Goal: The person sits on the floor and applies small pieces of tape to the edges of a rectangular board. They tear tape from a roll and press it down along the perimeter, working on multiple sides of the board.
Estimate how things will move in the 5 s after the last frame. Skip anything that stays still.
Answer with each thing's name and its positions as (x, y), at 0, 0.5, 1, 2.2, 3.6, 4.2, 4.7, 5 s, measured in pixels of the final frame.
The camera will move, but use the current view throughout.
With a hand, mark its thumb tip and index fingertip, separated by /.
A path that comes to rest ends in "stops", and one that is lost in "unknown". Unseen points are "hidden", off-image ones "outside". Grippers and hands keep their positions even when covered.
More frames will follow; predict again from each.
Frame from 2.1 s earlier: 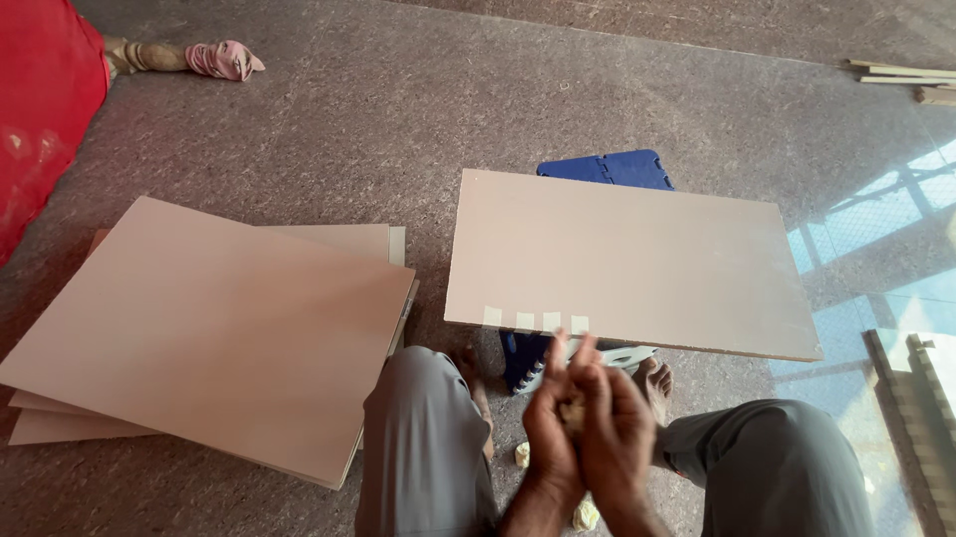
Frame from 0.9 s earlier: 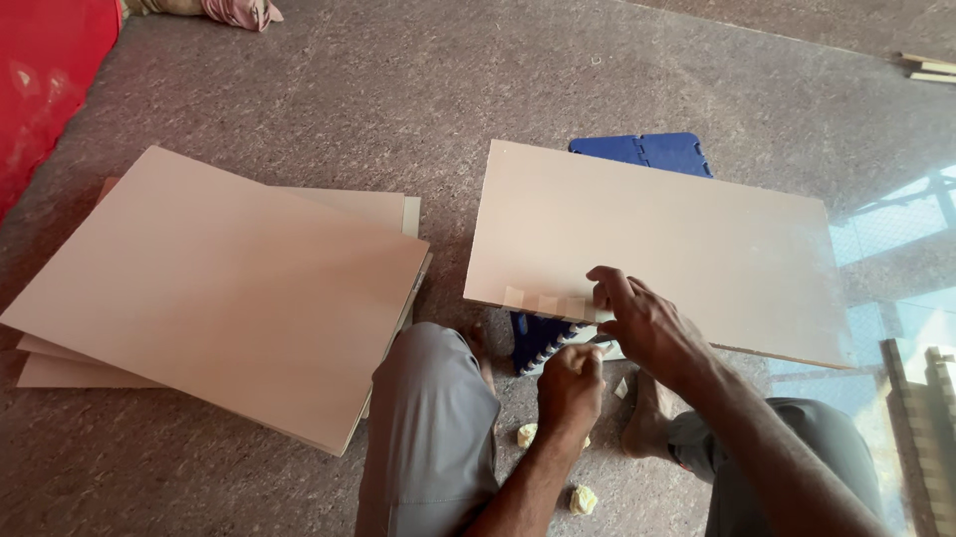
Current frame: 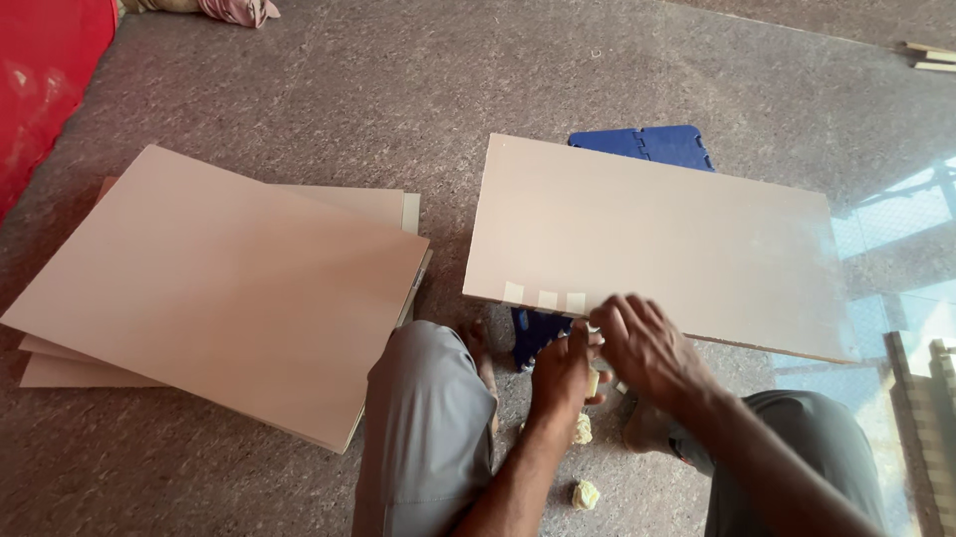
crumpled wad of masking tape: (592, 383) hidden hidden hidden hidden (590, 361) (588, 363) (599, 384)
left hand: (581, 327)/(598, 342) (586, 329)/(585, 339) (619, 353)/(620, 369) (597, 329)/(602, 339) (569, 342)/(565, 349) (575, 321)/(591, 329) (574, 330)/(581, 333) (592, 345)/(596, 347)
right hand: (597, 337)/(595, 311) (617, 332)/(638, 274) (622, 318)/(626, 284) (637, 383)/(634, 378) (570, 318)/(586, 268) (592, 305)/(602, 263) (591, 302)/(596, 273) (605, 334)/(627, 290)

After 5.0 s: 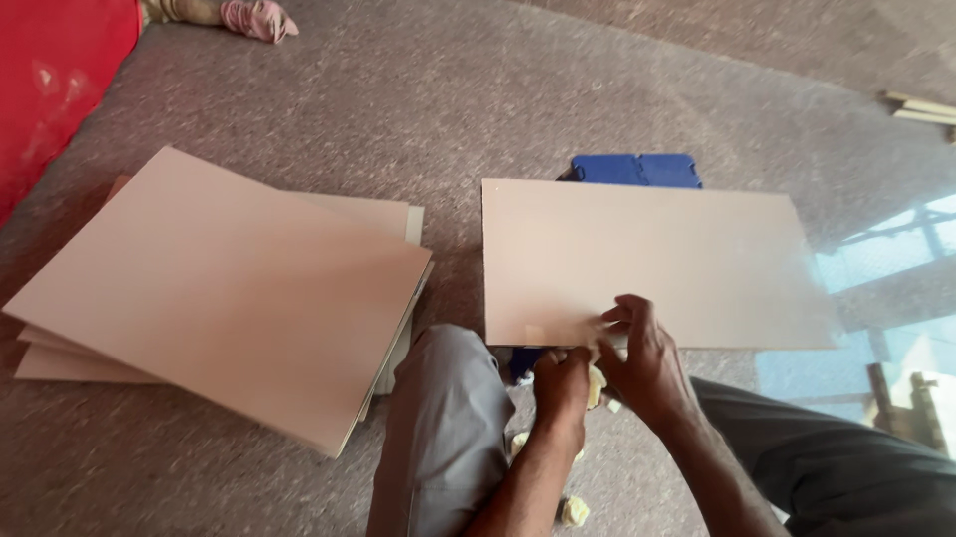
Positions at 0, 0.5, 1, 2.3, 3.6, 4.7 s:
pinkish-beige rectangular board: (651, 267) (651, 268) (640, 268) (648, 274) (652, 276) (627, 275)
crumpled wad of masking tape: (593, 386) (588, 397) hidden (578, 416) (549, 386) (556, 419)
left hand: (587, 349)/(591, 352) (577, 355)/(576, 366) (592, 386)/(596, 390) (572, 385)/(582, 392) (584, 362)/(553, 366) (562, 372)/(560, 392)
right hand: (600, 339)/(621, 298) (603, 331)/(604, 324) (608, 421)/(608, 398) (620, 353)/(594, 349) (607, 384)/(607, 382) (573, 364)/(590, 321)

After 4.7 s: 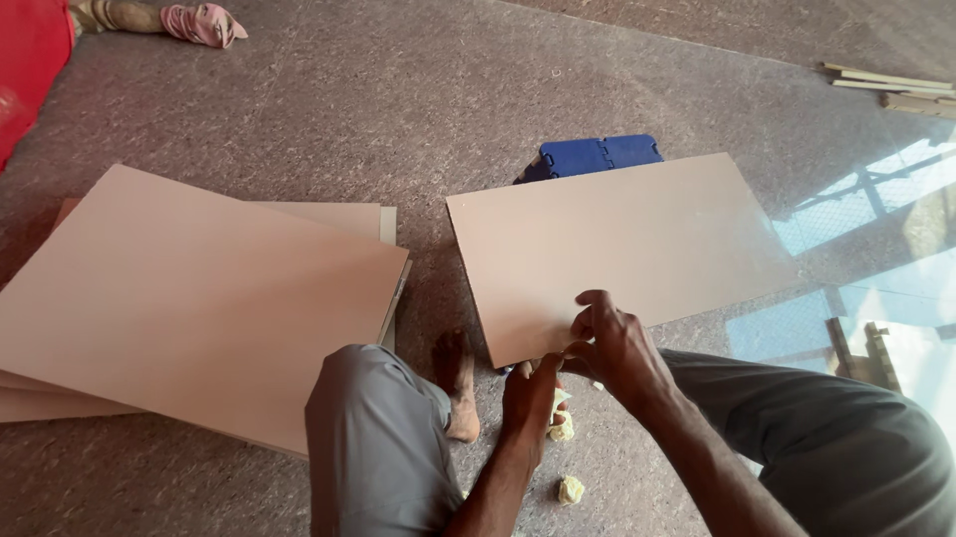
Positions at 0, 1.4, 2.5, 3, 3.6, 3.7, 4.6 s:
crumpled wad of masking tape: (556, 398) (558, 416) (521, 421) (556, 439) (522, 400) (531, 406) (523, 394)
left hand: (558, 352)/(556, 372) (563, 357)/(567, 372) (511, 384)/(526, 388) (544, 402)/(553, 396) (502, 372)/(529, 368) (515, 377)/(534, 378) (546, 376)/(540, 384)
right hand: (567, 343)/(580, 300) (590, 386)/(581, 373) (545, 364)/(559, 321) (546, 361)/(554, 323) (558, 372)/(567, 355) (557, 388)/(567, 371) (593, 427)/(594, 405)

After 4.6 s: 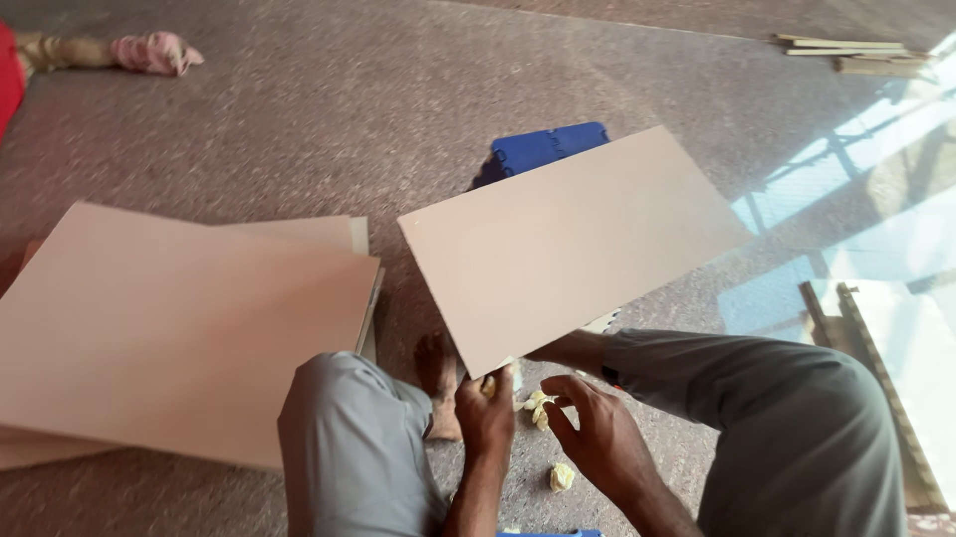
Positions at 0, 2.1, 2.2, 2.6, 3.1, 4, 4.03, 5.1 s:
pinkish-beige rectangular board: (568, 243) (656, 245) (656, 245) (656, 245) (656, 245) (656, 245) (656, 245) (596, 232)
crumpled wad of masking tape: (488, 386) hidden hidden (556, 396) (552, 357) (549, 370) (549, 369) (549, 388)
right hand: (552, 411)/(552, 390) (646, 299)/(622, 313) (621, 307)/(597, 323) (649, 349)/(627, 373) (624, 368)/(605, 342) (599, 366)/(578, 367) (600, 365)/(581, 364) (570, 377)/(571, 384)

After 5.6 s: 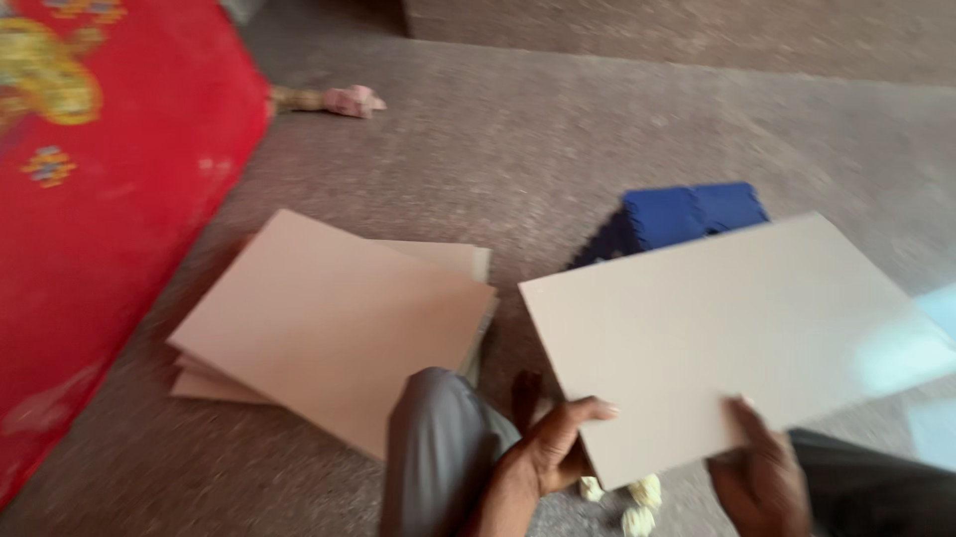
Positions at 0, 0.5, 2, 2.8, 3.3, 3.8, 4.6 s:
pinkish-beige rectangular board: (732, 340) (527, 338) hidden hidden hidden hidden hidden
grey-white board with tape-lined edges: outside outside outside outside outside outside (727, 297)
left hand: (611, 408)/(627, 402) (418, 503)/(430, 453) (579, 252)/(572, 245) outside outside outside (641, 361)/(642, 320)
right hand: (737, 393)/(733, 385) (662, 371)/(636, 344) outside/(944, 514) outside outside outside (753, 398)/(753, 400)

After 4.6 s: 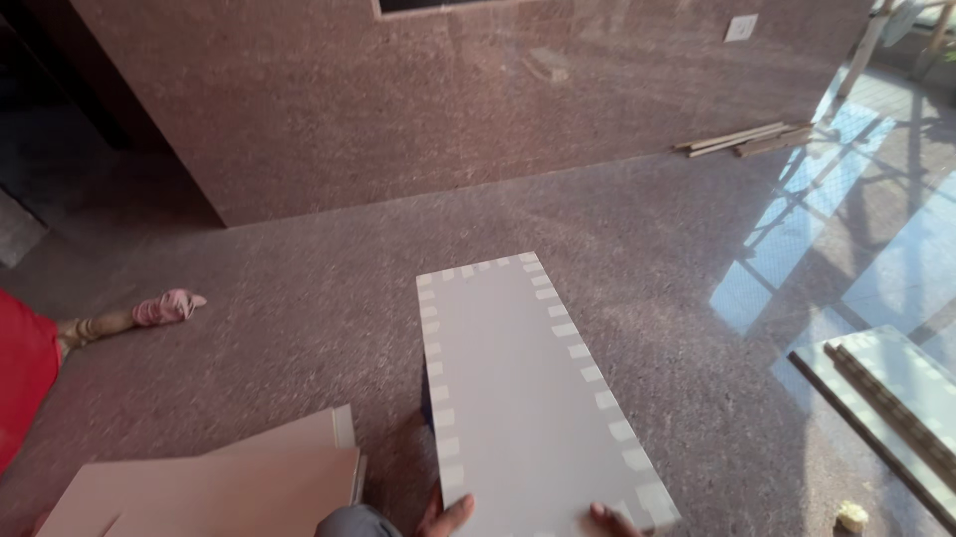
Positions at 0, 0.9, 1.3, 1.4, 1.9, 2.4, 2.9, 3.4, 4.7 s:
grey-white board with tape-lined edges: (523, 400) (525, 378) (572, 410) (584, 419) (579, 394) stops
left hand: (483, 483)/(481, 441) (481, 376)/(478, 377) (517, 411)/(515, 404) (526, 416)/(525, 413) (522, 528)/(516, 534) (494, 513)/(494, 520) outside outside outside
right hand: (583, 468)/(593, 466) (612, 500)/(628, 497) (704, 488)/(724, 483) (683, 518)/(700, 514) outside outside/(630, 490) outside/(633, 513) outside/(651, 512) outside/(621, 511)

